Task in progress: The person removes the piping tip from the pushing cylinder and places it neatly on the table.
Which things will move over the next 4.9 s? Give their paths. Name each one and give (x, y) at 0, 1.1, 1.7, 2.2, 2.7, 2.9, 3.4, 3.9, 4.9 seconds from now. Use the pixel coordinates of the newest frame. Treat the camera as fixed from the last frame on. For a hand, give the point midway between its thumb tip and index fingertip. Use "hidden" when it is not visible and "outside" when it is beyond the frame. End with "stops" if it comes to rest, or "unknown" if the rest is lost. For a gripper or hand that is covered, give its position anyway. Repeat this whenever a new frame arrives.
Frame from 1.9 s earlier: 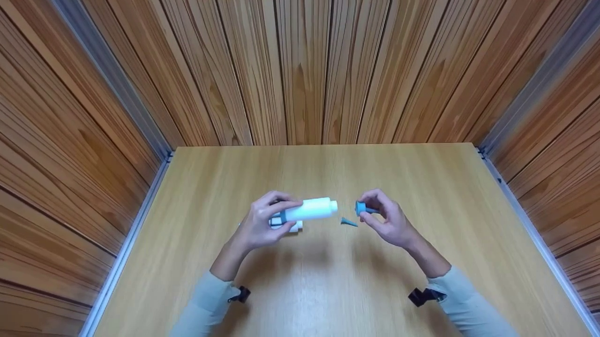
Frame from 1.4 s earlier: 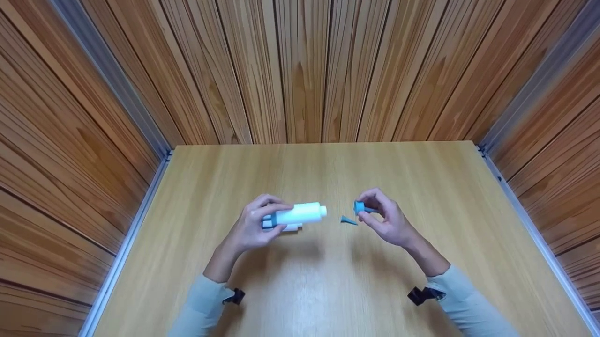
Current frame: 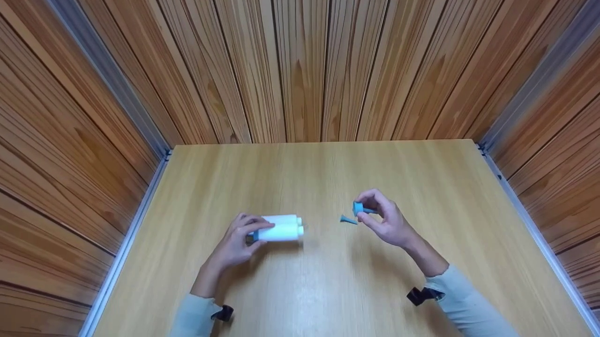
white piping cylinder with blue collar and plunger: (272, 233) (273, 246) (272, 247) (272, 249) (272, 257) stops
long blue piping tip: (367, 210) (368, 209) (368, 208) (367, 209) (367, 210) (366, 210) (363, 210) (357, 211) (346, 212)
blue screw ring: (358, 208) (359, 207) (358, 206) (358, 207) (358, 208) (356, 208) (354, 208) (348, 208) (336, 211)
left hand: (275, 235) (277, 249) (277, 250) (278, 246) (282, 230) (287, 226) (300, 219) (314, 217) (337, 214)
right hand: (361, 209) (362, 209) (362, 208) (361, 208) (361, 208) (360, 208) (358, 209) (351, 211) (340, 212)

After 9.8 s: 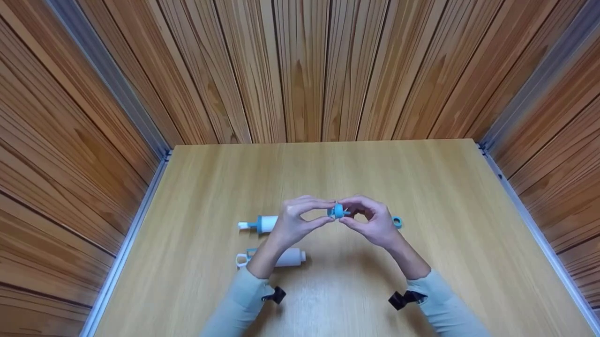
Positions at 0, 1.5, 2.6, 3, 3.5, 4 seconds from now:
long blue piping tip: (340, 212) (337, 210) (350, 205) (354, 203) (356, 206) (360, 224)
blue screw ring: (338, 211) (356, 204) (378, 209) (391, 211) (397, 220) (405, 228)
left hand: (338, 213) (334, 213) (345, 208) (350, 206) (352, 210) (356, 225)
right hand: (345, 214) (362, 207) (385, 213) (399, 214) (405, 223) (410, 231)

